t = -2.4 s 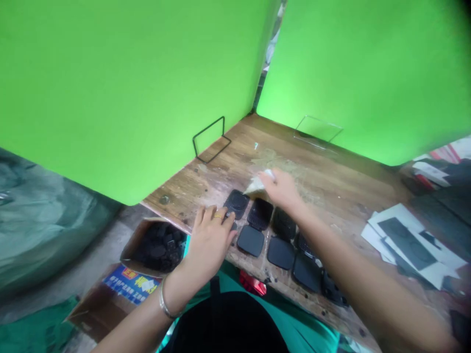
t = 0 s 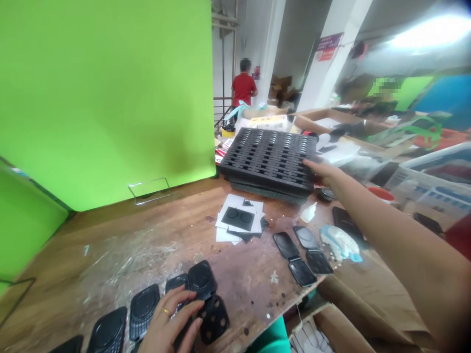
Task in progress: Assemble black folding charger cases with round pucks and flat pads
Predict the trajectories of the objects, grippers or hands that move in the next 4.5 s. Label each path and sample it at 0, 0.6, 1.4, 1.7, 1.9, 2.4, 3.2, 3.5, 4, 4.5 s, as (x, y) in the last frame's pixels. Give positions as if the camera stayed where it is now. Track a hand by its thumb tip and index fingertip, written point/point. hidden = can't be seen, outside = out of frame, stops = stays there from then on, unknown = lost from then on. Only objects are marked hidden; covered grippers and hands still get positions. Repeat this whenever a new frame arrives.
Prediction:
black slotted foam tray: hidden (273, 142) (203, 161) (226, 197) (246, 185) (261, 175) stops
silver magnet ring: hidden hidden hidden hidden hidden hidden hidden hidden (215, 247) (199, 278)
left hand: (199, 320)/(206, 304) (225, 274)/(232, 272) (147, 188)/(137, 163) unknown

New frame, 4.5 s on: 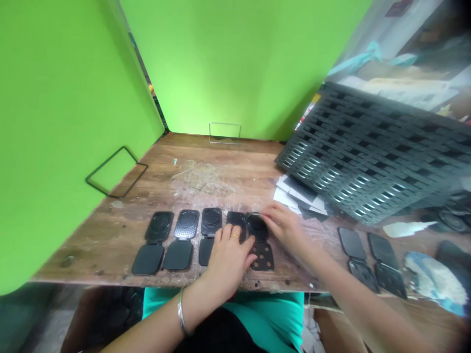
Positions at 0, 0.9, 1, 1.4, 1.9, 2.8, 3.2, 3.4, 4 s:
silver magnet ring: hidden hidden hidden hidden hidden hidden (303, 143) (302, 143) (233, 217)
left hand: (253, 255)/(255, 238) (247, 251)/(254, 237) (244, 253)/(252, 235) (226, 249)/(232, 232) (226, 250)/(234, 235) (235, 255)/(238, 240) stops
right hand: (264, 216)/(259, 217) (320, 162)/(315, 161) (317, 159)/(315, 159) (307, 151)/(307, 150) (305, 140)/(302, 139) (304, 144)/(304, 146) (308, 146)/(309, 149) (310, 143)/(311, 147) (241, 222)/(241, 228)

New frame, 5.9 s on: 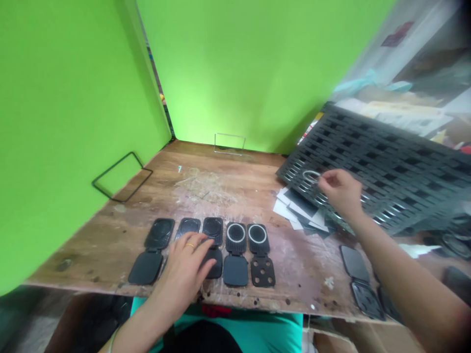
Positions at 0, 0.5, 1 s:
silver magnet ring: (312, 176) (239, 215) (211, 227)
right hand: (321, 179)/(322, 178) (245, 214)/(245, 216) (218, 237)/(217, 241)

